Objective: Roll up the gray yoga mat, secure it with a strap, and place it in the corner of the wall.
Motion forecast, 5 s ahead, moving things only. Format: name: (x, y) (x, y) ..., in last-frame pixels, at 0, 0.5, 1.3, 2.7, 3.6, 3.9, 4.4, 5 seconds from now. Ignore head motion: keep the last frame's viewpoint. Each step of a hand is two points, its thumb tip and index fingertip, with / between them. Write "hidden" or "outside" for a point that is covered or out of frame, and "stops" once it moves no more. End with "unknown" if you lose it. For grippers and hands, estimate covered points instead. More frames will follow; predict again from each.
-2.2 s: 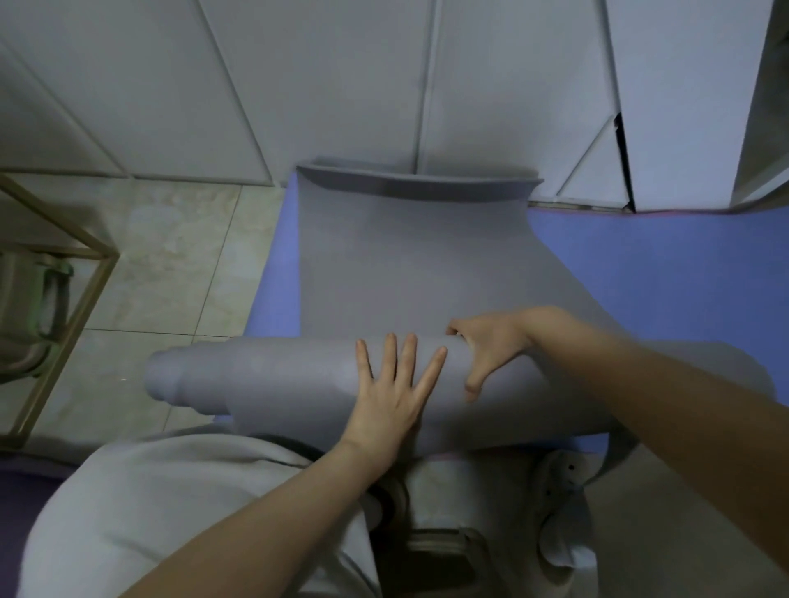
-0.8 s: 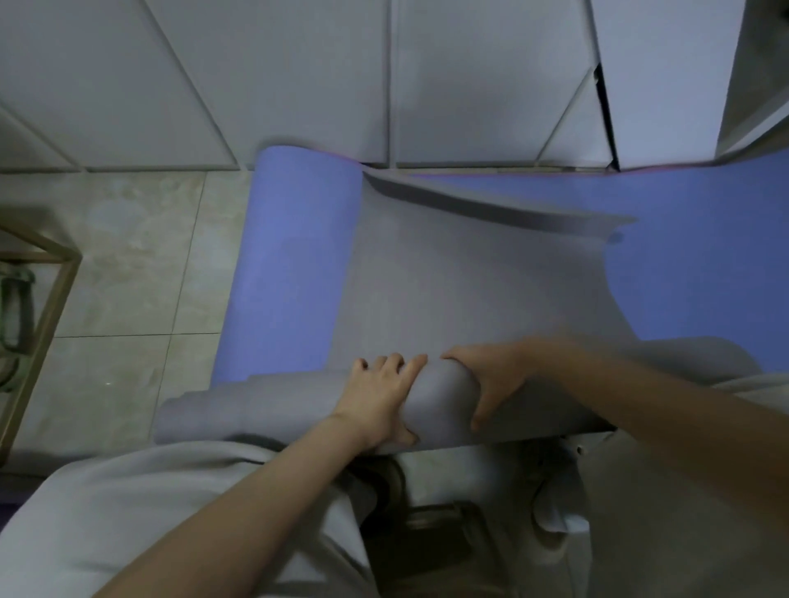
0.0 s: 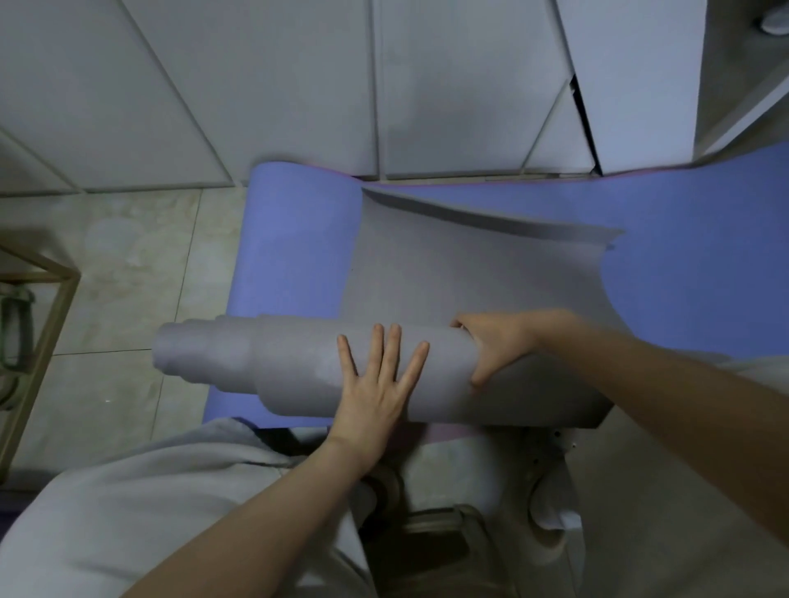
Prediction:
gray yoga mat: (450, 351) (449, 373) (440, 362) (431, 372) (418, 376) (411, 380) (409, 374) (408, 399)
left hand: (383, 428)/(410, 332) (418, 428)/(428, 350) (378, 437)/(416, 350) (399, 418)/(425, 344) (350, 421)/(406, 341) (388, 407)/(412, 334) (370, 400)/(401, 338) (397, 411)/(407, 339)
right hand: (465, 390)/(448, 336) (453, 442)/(437, 352) (461, 398)/(442, 353) (445, 402)/(427, 354) (434, 395)/(424, 340) (420, 425)/(418, 334) (421, 399)/(415, 331) (412, 439)/(414, 341)

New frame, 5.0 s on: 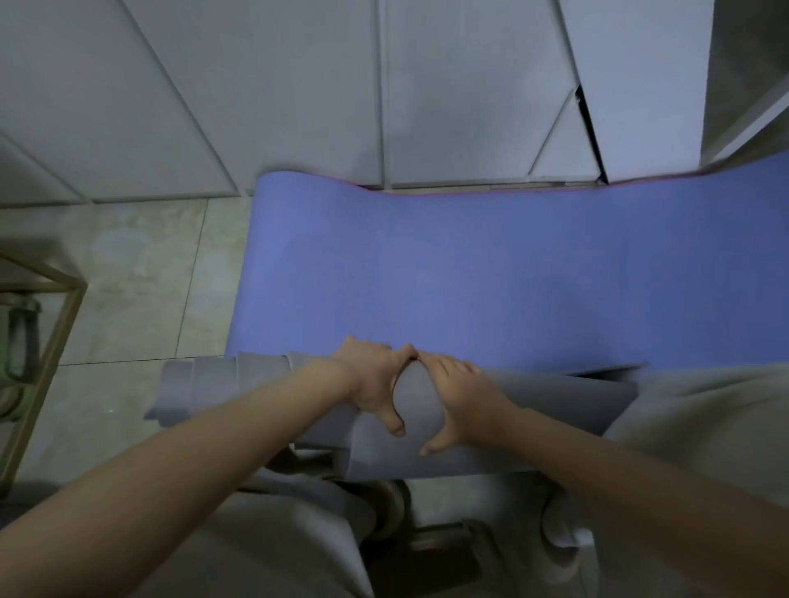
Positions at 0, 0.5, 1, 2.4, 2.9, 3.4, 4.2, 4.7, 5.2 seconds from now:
gray yoga mat: (417, 413) (417, 406) (419, 400) (411, 379) (424, 369) (424, 357) (415, 302) (414, 243) (387, 62)
left hand: (406, 426)/(416, 352) (351, 434)/(397, 371) (390, 416)/(433, 333) (380, 393)/(415, 312) (350, 334)/(399, 316) (362, 366)/(402, 281) (417, 340)/(360, 310) (419, 266)/(352, 217) (354, 90)/outside
right hand: (421, 455)/(423, 354) (426, 422)/(419, 346) (434, 444)/(432, 337) (406, 403)/(413, 315) (417, 379)/(420, 296) (409, 393)/(406, 277) (413, 319)/(424, 232) (412, 261)/(443, 151) (363, 36)/outside

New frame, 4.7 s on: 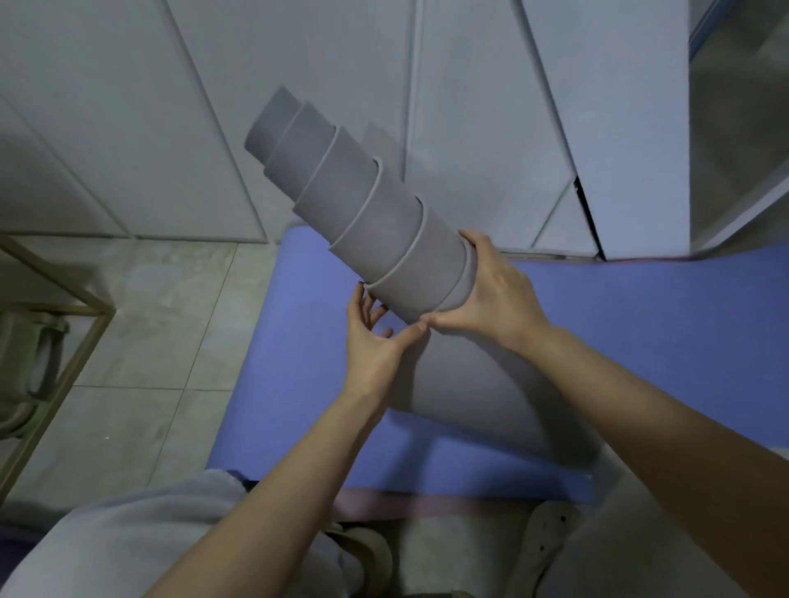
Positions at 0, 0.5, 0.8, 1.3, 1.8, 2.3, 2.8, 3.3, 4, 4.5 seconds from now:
gray yoga mat: (425, 302) (418, 169) (431, 100) (461, 128) (505, 189) (547, 98) (556, 163) (630, 145) (593, 222) (596, 269)
left hand: (429, 323)/(374, 276) (390, 186)/(327, 55) (400, 128)/outside (436, 140)/outside (370, 176)/(325, 141) (339, 81)/(338, 91) (453, 116)/(464, 140) (575, 15)/(567, 90) (594, 6)/(565, 90) (588, 75)/(560, 122)
right hand: (422, 318)/(455, 229) (402, 154)/(480, 62) (416, 95)/(511, 7) (457, 87)/(544, 51) (532, 148)/(610, 121) (591, 51)/outside (597, 156)/(643, 52) (635, 154)/(702, 41) (690, 133)/(692, 89) (772, 87)/(680, 148)

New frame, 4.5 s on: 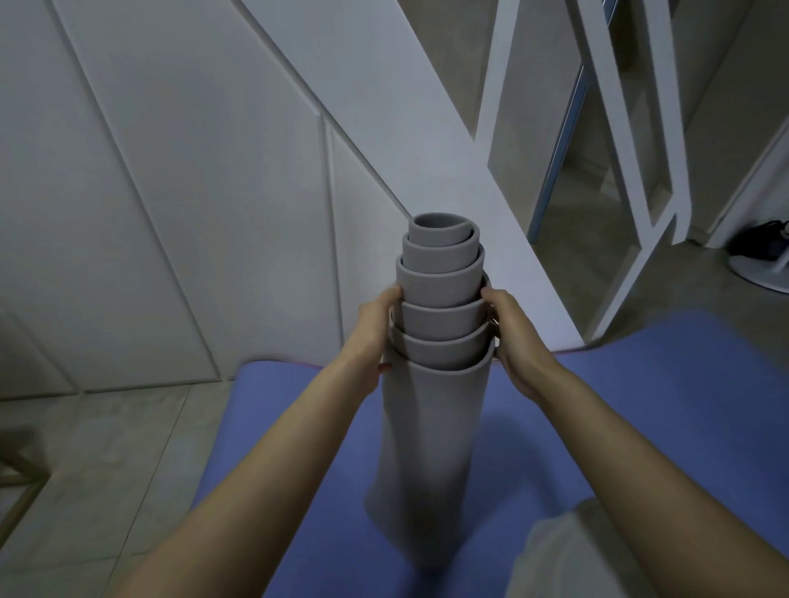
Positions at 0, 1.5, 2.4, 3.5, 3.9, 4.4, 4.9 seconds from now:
gray yoga mat: (434, 388) (446, 429) (456, 445) (435, 431) (419, 456) (393, 461) (279, 418)
left hand: (400, 286)/(402, 301) (436, 330)/(414, 312) (442, 343)/(431, 311) (386, 332)/(395, 323) (424, 393)/(391, 324) (370, 439)/(356, 408) (245, 395)/(230, 349)
right hand: (478, 292)/(468, 311) (477, 317)/(480, 313) (479, 335)/(489, 318) (461, 370)/(468, 345) (433, 403)/(443, 339) (402, 408)/(388, 383) (287, 363)/(268, 321)

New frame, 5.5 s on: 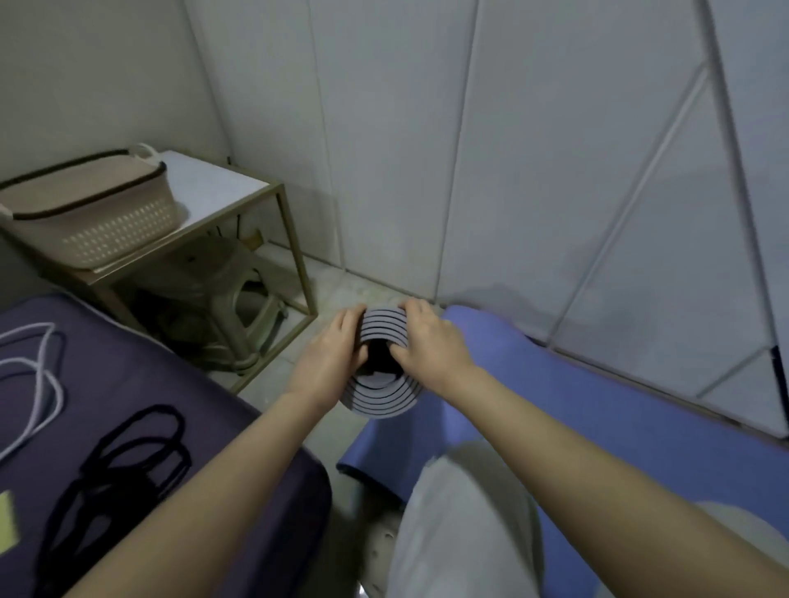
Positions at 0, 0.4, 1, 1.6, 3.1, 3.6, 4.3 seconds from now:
gray yoga mat: (383, 364) (343, 388) (334, 409) (372, 351) (557, 377) (538, 382) (493, 406)
black elastic strap: (138, 438) (138, 438) (144, 448) (155, 430) (570, 250) (544, 260) (500, 307)
left hand: (368, 343)/(362, 302) (313, 383)/(300, 347) (179, 475)/(169, 452) (154, 426)/(147, 441) (554, 275)/(542, 262) (521, 291)/(506, 278) (456, 327)/(436, 315)
right hand: (393, 339)/(402, 308) (336, 367)/(340, 338) (327, 393)/(320, 368) (380, 327)/(377, 291) (574, 272)/(596, 239) (579, 257)/(576, 275) (549, 310)/(551, 370)

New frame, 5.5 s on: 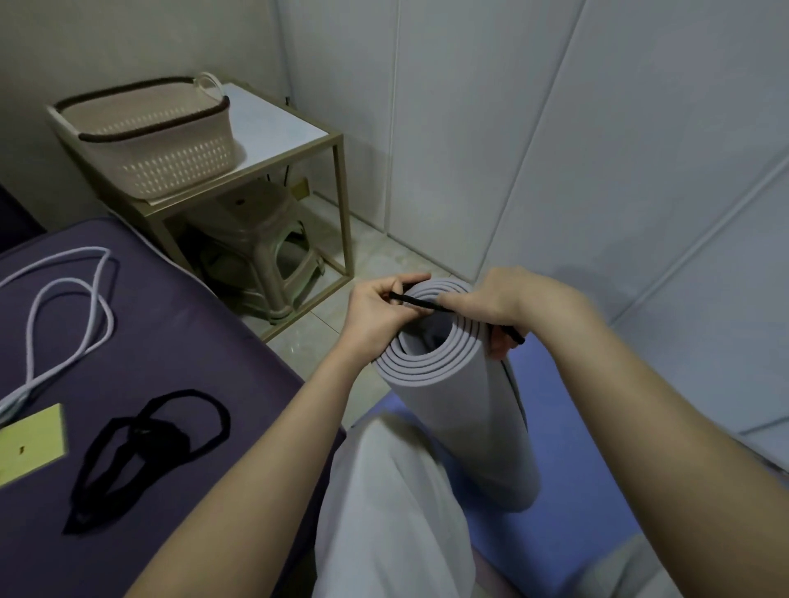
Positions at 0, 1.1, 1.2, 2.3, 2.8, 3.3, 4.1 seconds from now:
gray yoga mat: (466, 395) (428, 390) (429, 390) (574, 400) (598, 388) (563, 381) (546, 369)
black elastic strap: (438, 307) (363, 327) (366, 326) (528, 360) (560, 346) (519, 351) (511, 389)
left hand: (422, 310)/(398, 311) (347, 361)/(334, 358) (355, 394)/(341, 364) (519, 396)/(496, 387) (524, 379)/(509, 381) (513, 401)/(484, 384) (483, 371)/(484, 382)
right hand: (440, 299)/(482, 332) (386, 296)/(426, 295) (389, 296)/(430, 291) (567, 320)/(599, 314) (588, 340)/(610, 340) (556, 328)/(565, 356) (538, 385)/(570, 407)

